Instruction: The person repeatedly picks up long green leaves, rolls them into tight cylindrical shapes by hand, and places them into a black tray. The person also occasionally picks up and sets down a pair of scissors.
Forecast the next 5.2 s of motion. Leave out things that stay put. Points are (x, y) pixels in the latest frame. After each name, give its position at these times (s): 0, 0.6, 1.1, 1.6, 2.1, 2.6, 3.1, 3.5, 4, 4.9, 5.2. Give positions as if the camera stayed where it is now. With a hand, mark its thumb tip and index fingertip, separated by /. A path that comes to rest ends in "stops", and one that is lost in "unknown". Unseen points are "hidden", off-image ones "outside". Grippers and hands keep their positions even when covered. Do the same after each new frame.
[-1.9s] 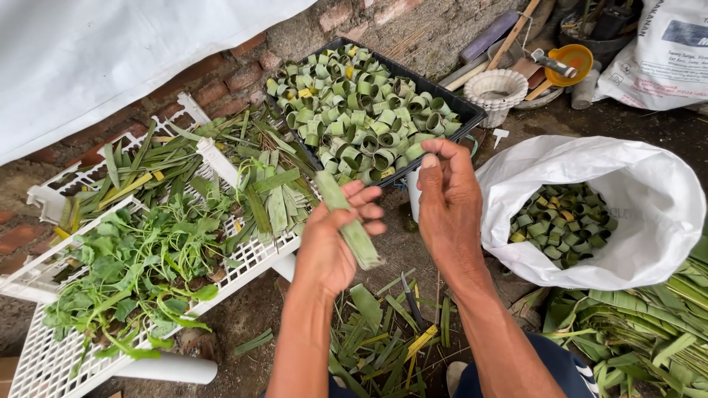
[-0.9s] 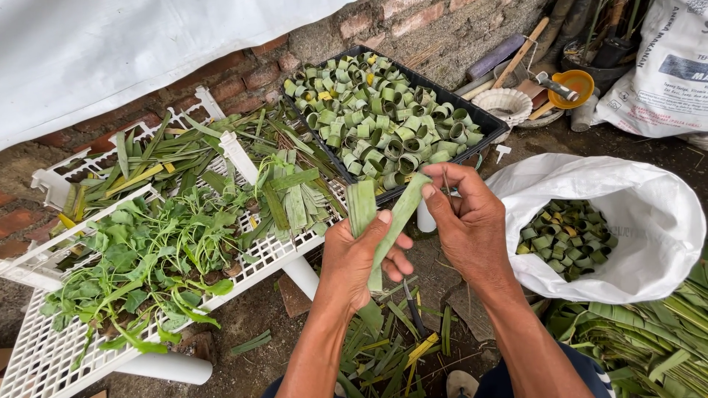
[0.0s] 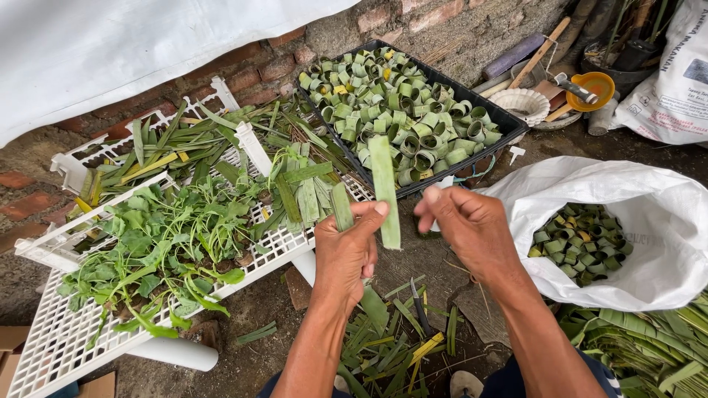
bunch of green leaf strips: (345, 219) (318, 216) (360, 222) (353, 218) (362, 225) (359, 226) (340, 219) (356, 225) (381, 231) (355, 233) (358, 234)
green leaf strip for a ring: (385, 192) (349, 179) (405, 209) (402, 216) (406, 220) (397, 226) (379, 209) (386, 209) (392, 207) (401, 225) (402, 230)
thin wooden stick: (482, 293) hidden hidden hidden hidden hidden hidden hidden (527, 290) (534, 238) (531, 235)
left hand: (383, 210)/(385, 208) (354, 196)/(354, 194) (400, 222)/(398, 219) (382, 213)/(382, 201) (387, 222)/(398, 203) (397, 231)/(394, 229) (375, 212)/(375, 203) (380, 215)/(383, 203) (385, 225)/(388, 202) (394, 236)/(400, 227) (397, 239)/(401, 233)
right hand: (431, 188)/(417, 211) (380, 252)/(382, 261) (425, 195)/(438, 156) (408, 215)/(404, 204) (410, 222)/(413, 214) (406, 220)/(402, 218) (411, 215)/(394, 197) (404, 224)/(397, 207) (405, 225)/(392, 210) (419, 222)/(408, 221) (417, 226)/(405, 228)

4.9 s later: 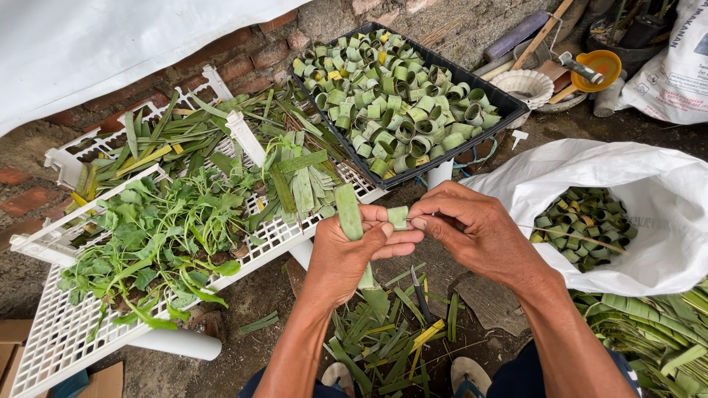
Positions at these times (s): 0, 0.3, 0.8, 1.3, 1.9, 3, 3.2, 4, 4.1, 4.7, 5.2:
bunch of green leaf strips: (352, 227) (354, 228) (352, 230) (345, 230) (349, 227) (325, 122) (325, 72) (382, 216) (390, 221) (385, 228) (379, 219)
green leaf strip for a ring: (398, 218) (400, 223) (396, 226) (393, 223) (393, 223) (356, 119) hidden hidden hidden hidden hidden
thin wooden stick: (537, 230) (533, 227) (523, 216) (520, 210) (516, 203) hidden hidden hidden hidden hidden hidden
left hand: (392, 230)/(398, 220) (395, 233)/(398, 226) (389, 234)/(395, 229) (386, 234)/(394, 227) (388, 233)/(397, 226) (354, 126)/(352, 125) (340, 76)/(341, 77) (409, 221)/(412, 217) (417, 226)/(420, 223) (407, 219)/(419, 232) (407, 231)/(408, 236)
right hand: (417, 215)/(406, 214) (414, 219)/(402, 221) (410, 222)/(401, 224) (406, 218)/(389, 218) (408, 220)/(395, 220) (449, 168)/(441, 171) (453, 165)/(443, 167) (422, 198)/(420, 168) (419, 205)/(411, 170) (427, 203)/(411, 195) (425, 196)/(419, 188)

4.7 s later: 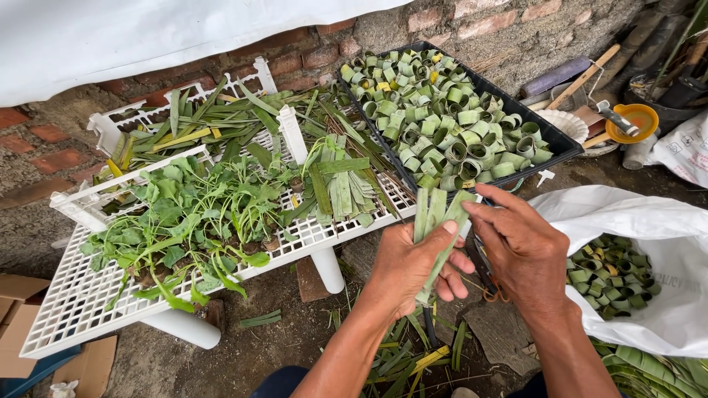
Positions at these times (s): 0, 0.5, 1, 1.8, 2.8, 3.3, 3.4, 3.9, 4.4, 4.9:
bunch of green leaf strips: (433, 234) (429, 224) (440, 229) (444, 233) (416, 218) (412, 219) (407, 218) (405, 213) (438, 224) (413, 215)
green leaf strip for a ring: (452, 227) (455, 217) (459, 219) (477, 238) (450, 239) (450, 236) (444, 234) (435, 217) (443, 234) (442, 210)
left hand: (458, 229)/(465, 244) (456, 240)/(455, 245) (461, 243)/(463, 238) (466, 253)/(470, 257) (446, 228)/(446, 226) (448, 239)/(441, 237) (450, 233)/(442, 229) (434, 218)/(433, 209) (431, 223)/(441, 216) (440, 222)/(443, 211)
right hand: (479, 216)/(467, 206) (479, 209)/(477, 200) (480, 215)/(475, 212) (497, 208)/(491, 199) (453, 238)/(452, 226) (459, 236)/(457, 228) (460, 233)/(451, 211) (453, 243)/(451, 220) (451, 238)/(444, 219) (448, 233)/(450, 217)

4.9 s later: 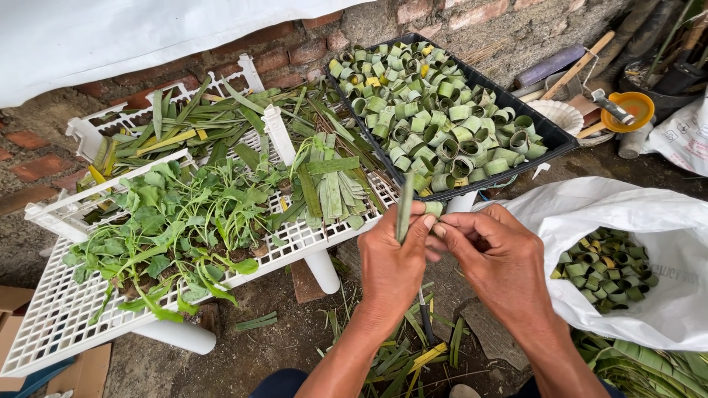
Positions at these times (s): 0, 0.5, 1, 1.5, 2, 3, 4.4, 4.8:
bunch of green leaf strips: (404, 214) (405, 218) (407, 216) (447, 220) (393, 159) (398, 196) (410, 190) (403, 195)
green leaf strip for a ring: (434, 209) (443, 232) (445, 240) (436, 211) (427, 168) hidden hidden hidden
left hand: (432, 221)/(435, 209) (436, 236)/(440, 240) (442, 246)/(445, 247) (429, 233)/(437, 229) (417, 177)/(420, 174) (411, 197)/(417, 191) (409, 193)/(425, 192) (405, 192)/(418, 193)
right hand: (440, 232)/(442, 217) (460, 243)/(449, 230) (461, 248)/(451, 239) (450, 230)/(443, 226) (491, 191)/(486, 188) (472, 191)/(469, 182) (458, 126)/(461, 127) (458, 131)/(461, 126)

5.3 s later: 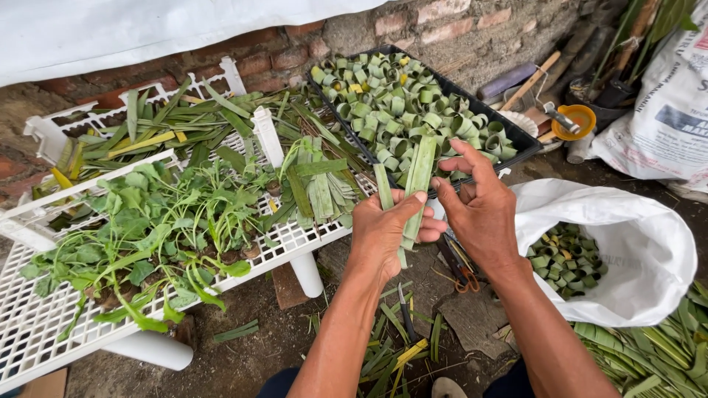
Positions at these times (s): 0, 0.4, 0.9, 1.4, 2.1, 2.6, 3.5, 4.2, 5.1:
bunch of green leaf strips: (405, 201) (405, 215) (399, 208) (411, 218) (395, 211) (366, 197) (386, 210) (373, 207) (332, 196)
green leaf strip for a ring: (419, 188) (430, 199) (400, 192) (431, 202) (434, 222) (413, 210) (422, 219) (410, 207) (368, 186)
left hand: (425, 196)/(421, 201) (436, 208)/(429, 211) (408, 205)/(414, 213) (436, 226)/(438, 225) (430, 225)/(432, 224) (402, 205)/(379, 178) (426, 221)/(413, 220) (407, 217)/(402, 215) (365, 186)/(364, 185)
right hand: (441, 180)/(456, 137) (445, 181)/(445, 162) (436, 186)/(437, 167) (441, 187)/(451, 157) (442, 190)/(438, 173) (423, 216)/(419, 199) (426, 214)/(425, 208) (424, 212)/(414, 202) (471, 188)/(453, 190)

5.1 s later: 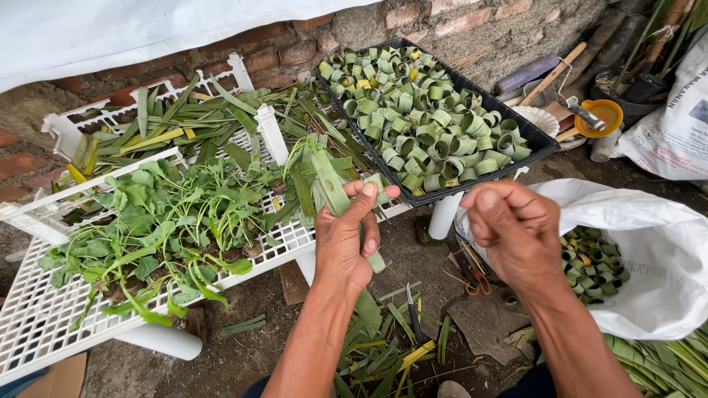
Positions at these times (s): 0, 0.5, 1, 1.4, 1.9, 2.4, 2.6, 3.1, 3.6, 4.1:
bunch of green leaf strips: (337, 199) (374, 200) (387, 208) (413, 218) (412, 212) (382, 198) (390, 205) (420, 214) (374, 191) (381, 203)
green leaf strip for a ring: (376, 188) (408, 195) (410, 196) (410, 195) (414, 188) (416, 189) (417, 188) (422, 187) (419, 190) (427, 214)
thin wooden stick: (460, 280) (461, 279) (460, 278) (495, 280) (540, 283) (557, 283) (553, 283) (543, 283) (570, 249) (553, 223)
left hand: (372, 189)/(372, 187) (405, 204)/(404, 195) (405, 203)/(407, 190) (408, 211)/(411, 198) (407, 206)/(414, 195) (409, 192)/(413, 187) (409, 196)/(415, 190) (411, 204)/(421, 194) (412, 197)/(413, 190) (419, 224)/(421, 219)
right hand: (486, 193)/(467, 194) (427, 209)/(418, 191) (427, 213)/(418, 191) (426, 216)/(411, 211) (431, 211)/(417, 217) (436, 203)/(427, 189) (435, 205)/(424, 189) (433, 204)/(421, 194) (439, 198)/(433, 192) (438, 213)/(431, 211)

